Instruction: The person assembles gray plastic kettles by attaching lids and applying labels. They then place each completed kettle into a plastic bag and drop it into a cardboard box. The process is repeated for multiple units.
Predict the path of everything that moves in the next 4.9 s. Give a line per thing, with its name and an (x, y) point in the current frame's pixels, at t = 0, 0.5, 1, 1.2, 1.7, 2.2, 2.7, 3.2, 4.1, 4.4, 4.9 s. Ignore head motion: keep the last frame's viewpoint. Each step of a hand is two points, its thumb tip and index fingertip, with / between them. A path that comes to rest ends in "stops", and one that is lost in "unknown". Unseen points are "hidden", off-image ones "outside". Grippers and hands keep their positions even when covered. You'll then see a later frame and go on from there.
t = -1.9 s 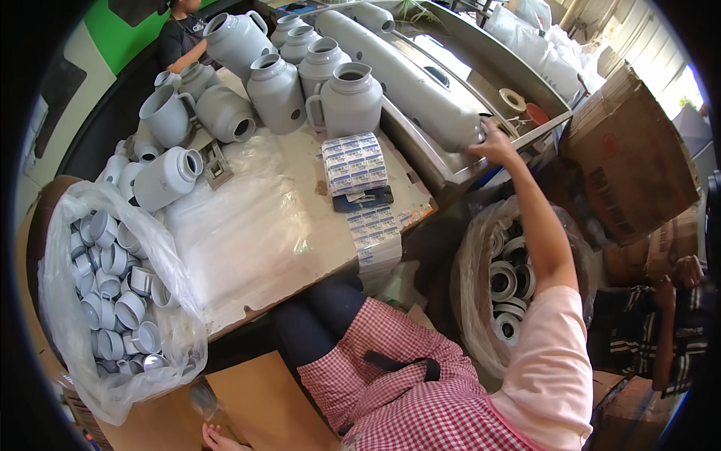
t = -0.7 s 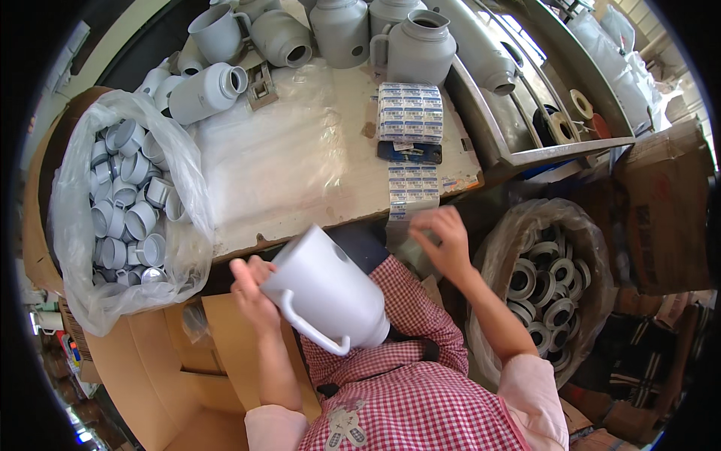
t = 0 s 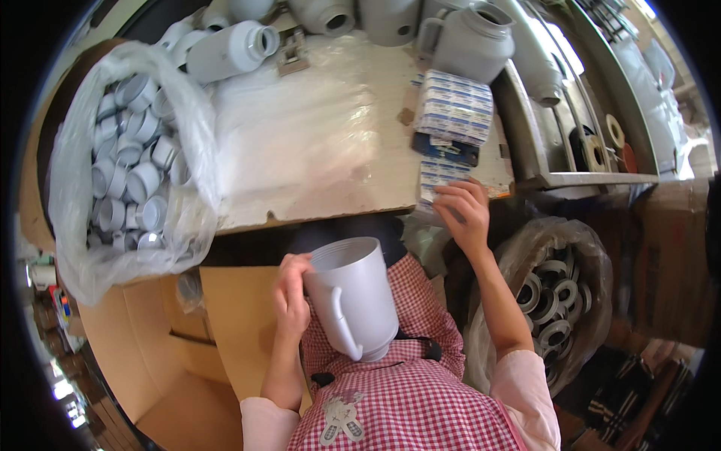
gray plastic kettle: (353, 299) (354, 318) (350, 319) (354, 315) (379, 283) (373, 321) (363, 318) (339, 322) (326, 271) (327, 274) (325, 283)
gray threaded base lid: hidden hidden hidden hidden hidden hidden hidden hidden (411, 245) (404, 254) (431, 248)
small blue and white label: hidden (357, 286) (356, 281) (356, 280) (391, 306) (422, 330) (416, 332) (394, 320) (383, 229) (377, 223) hidden
left hand: (297, 266)/(311, 275) (338, 291)/(333, 280) (351, 287)/(341, 284) (350, 286)/(339, 283) (339, 399)/(324, 332) (306, 286)/(296, 261) (300, 278)/(309, 289) (263, 290)/(281, 288) (232, 281)/(252, 257) (247, 270)/(270, 253) (251, 299)/(260, 275)
right hand: (437, 205)/(441, 200) (368, 284)/(369, 279) (371, 282)/(374, 278) (368, 284)/(379, 282) (425, 227)/(403, 237) (535, 294)/(536, 296) (532, 294)/(539, 291) (507, 297)/(511, 296) (430, 277)/(424, 238) (416, 302)/(417, 257) (428, 269)/(423, 236)

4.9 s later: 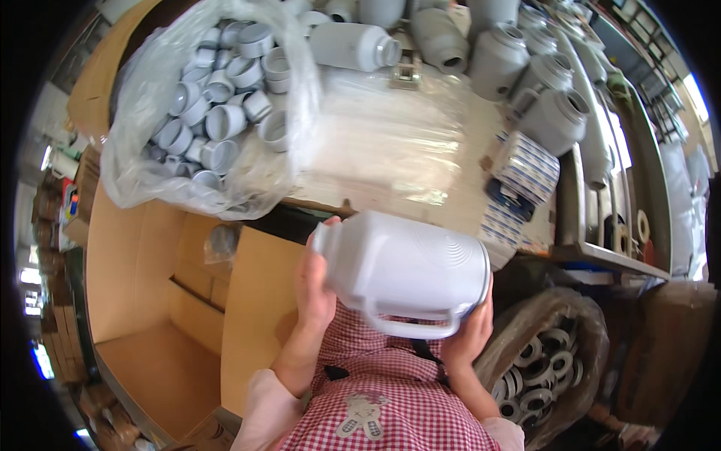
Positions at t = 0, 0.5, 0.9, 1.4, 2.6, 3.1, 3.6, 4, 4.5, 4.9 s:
gray plastic kettle: (403, 271) (382, 304) (386, 306) (400, 322) (400, 321) (400, 321) (400, 321) (400, 321) (400, 321) (339, 298)
gray cup lid with handle: (275, 130) (275, 130) (393, 244) (411, 257) (407, 258) (407, 258) (407, 258) (407, 258) (407, 258) (281, 259)
clear plastic bag: hidden hidden hidden hidden (374, 160) (386, 153) (387, 153) (402, 190) (405, 307) (307, 309)
left hand: (324, 264)/(335, 247) (291, 159)/(285, 142) (340, 207)/(370, 205) (379, 258)/(394, 226) (349, 154)/(355, 150) (343, 163)/(340, 165) (368, 136)/(371, 135) (342, 238)/(344, 249) (354, 358)/(364, 358) (271, 310)/(275, 300)
right hand: (479, 290)/(479, 263) (392, 294)/(387, 272) (385, 278)/(413, 199) (411, 254)/(419, 233) (389, 132)/(382, 139) (409, 122)/(405, 129) (409, 115)/(405, 123) (443, 226)/(452, 242) (427, 390)/(431, 387) (471, 337)/(473, 339)

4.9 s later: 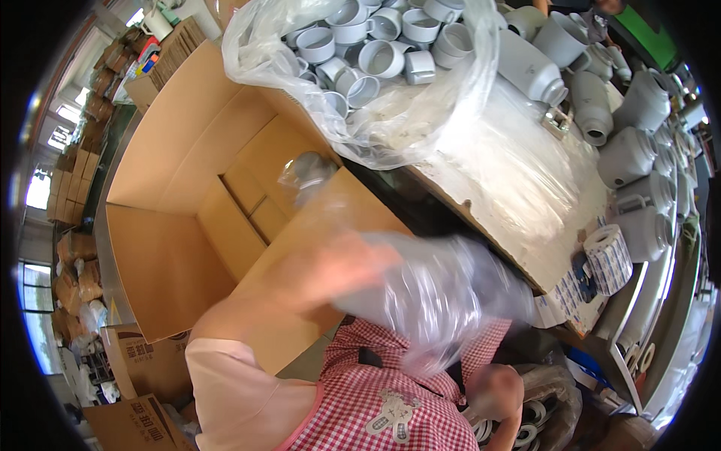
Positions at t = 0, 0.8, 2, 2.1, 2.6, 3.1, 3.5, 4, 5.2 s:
gray plastic kettle: (422, 288) (270, 169) (314, 159) stops
gray plastic kettle: hidden hidden hidden hidden hidden (640, 318) (654, 358) (494, 311) (484, 325)
gray cup lid with handle: (368, 218) (257, 165) hidden hidden hidden hidden hidden hidden hidden
clear plastic bag: (434, 295) (277, 166) (314, 162) stops
large open cardboard box: (225, 214) (225, 214) (231, 214) (229, 216) (249, 212) (275, 202) (295, 229) stops
left hand: (358, 270)/(365, 261) (292, 203)/(295, 194) (301, 245)/(291, 223) (301, 238)/(287, 221) (318, 248)/(304, 229) (321, 235)/(311, 210) (372, 213)/(375, 199) (476, 217)/(479, 258) (484, 292)/(472, 290)
right hand: (490, 374)/(490, 376) (494, 349)/(492, 360) (571, 356)/(567, 355) (558, 360)/(555, 359) (569, 358)/(567, 357) (621, 335)/(646, 336) (621, 399)/(644, 398) (509, 361)/(498, 346) (530, 332)/(537, 328)

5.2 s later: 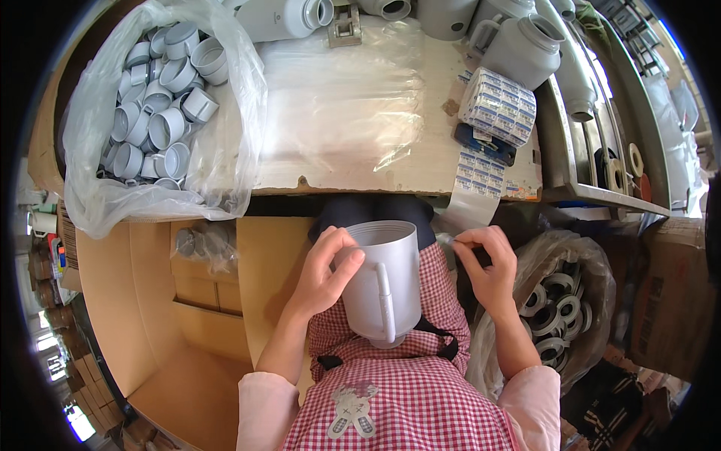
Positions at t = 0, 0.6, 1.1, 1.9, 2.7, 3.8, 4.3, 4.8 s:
gray plastic kettle: (382, 284) (379, 290) (381, 288) (384, 308) (346, 245) (351, 278) (364, 289) (378, 301)
gray cup lid with handle: (199, 105) (199, 105) (199, 105) (199, 105) (199, 105) (199, 105) (199, 104) (369, 215)
gray threaded base lid: hidden hidden hidden hidden (428, 231) (423, 291) hidden hidden
small blue and white label: hidden (384, 254) (381, 251) (428, 314) (385, 195) hidden hidden hidden
left hand: (359, 253)/(352, 257) (373, 260)/(363, 256) (375, 260)/(362, 257) (314, 266)/(309, 234) (263, 238)/(286, 228) (286, 242)/(280, 243) (206, 117)/(204, 111) (356, 236)/(368, 226)
right hand: (455, 247)/(458, 240) (399, 256)/(400, 251) (399, 255)/(421, 250) (507, 291)/(505, 287) (426, 279)/(436, 251) (428, 286)/(421, 256) (358, 285)/(352, 262) (412, 207)/(406, 174)

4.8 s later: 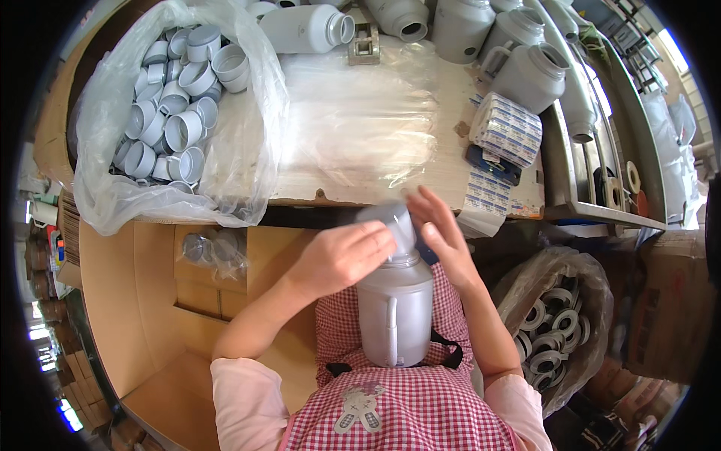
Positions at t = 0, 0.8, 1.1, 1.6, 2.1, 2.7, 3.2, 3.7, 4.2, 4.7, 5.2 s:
gray plastic kettle: (394, 310) (398, 321) (398, 316) (400, 308) (400, 308) (400, 308) (275, 294) (250, 305) (245, 300) (233, 300) (230, 304)
gray cup lid with handle: (389, 229) (395, 262) (401, 257) (227, 306) stops
clear plastic bag: hidden hidden hidden (355, 151) (371, 174) (409, 280) (243, 305) (240, 304) (240, 297) (234, 297) (230, 300)
left hand: (375, 248)/(388, 238) (364, 245)/(381, 235) (362, 244)/(380, 236) (323, 167)/(332, 164) (312, 191)/(322, 210) (360, 356)/(363, 355) (233, 329)/(231, 313) (244, 276)/(239, 283) (251, 280)/(242, 272) (236, 275)/(229, 268) (212, 280)/(206, 277)
right hand: (428, 223)/(421, 191) (403, 257)/(403, 235) (388, 203)/(385, 200) (349, 130)/(349, 128) (416, 174)/(424, 191) (444, 370)/(439, 365) (473, 301)/(468, 300) (461, 297)/(463, 301) (452, 296)/(457, 300) (509, 245)/(511, 244) (575, 137)/(596, 141)

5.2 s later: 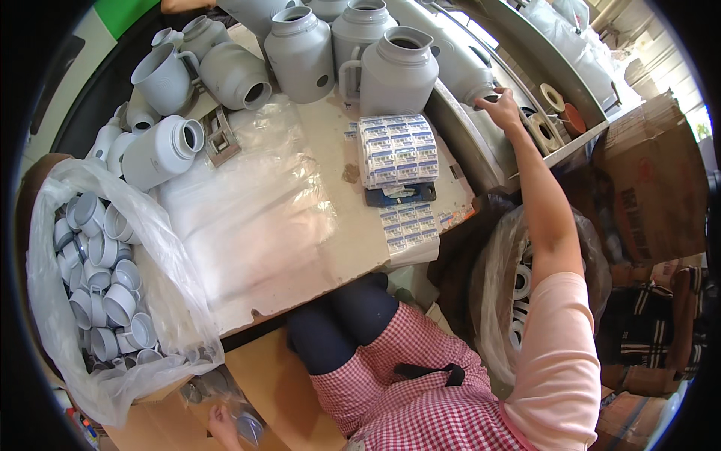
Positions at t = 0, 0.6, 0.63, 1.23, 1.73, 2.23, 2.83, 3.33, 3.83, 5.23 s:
gray plastic kettle: (465, 73) (560, 185) (552, 198) (358, 370) (360, 369) (365, 368) (367, 378) (367, 375) (373, 373) (331, 349)
small blue and white label: hidden hidden hidden hidden hidden (442, 220) (361, 349) (358, 349) (356, 349) (360, 292)
left hand: (223, 406)/(217, 405) (283, 378)/(277, 362) (296, 374)/(289, 354) (301, 337)/(308, 358) (297, 341)/(309, 352) (340, 350)/(328, 360) (348, 364)/(340, 362) (355, 358)/(339, 361) (346, 360)/(338, 358) (251, 377)/(271, 355)
right hand: (475, 100)/(499, 90) (578, 256)/(599, 229) (578, 272)/(598, 242) (442, 225)/(441, 228) (437, 227)/(434, 215) (447, 228)/(448, 222) (370, 342)/(371, 339) (366, 344)/(368, 339) (359, 352)/(354, 326) (433, 341)/(421, 312)

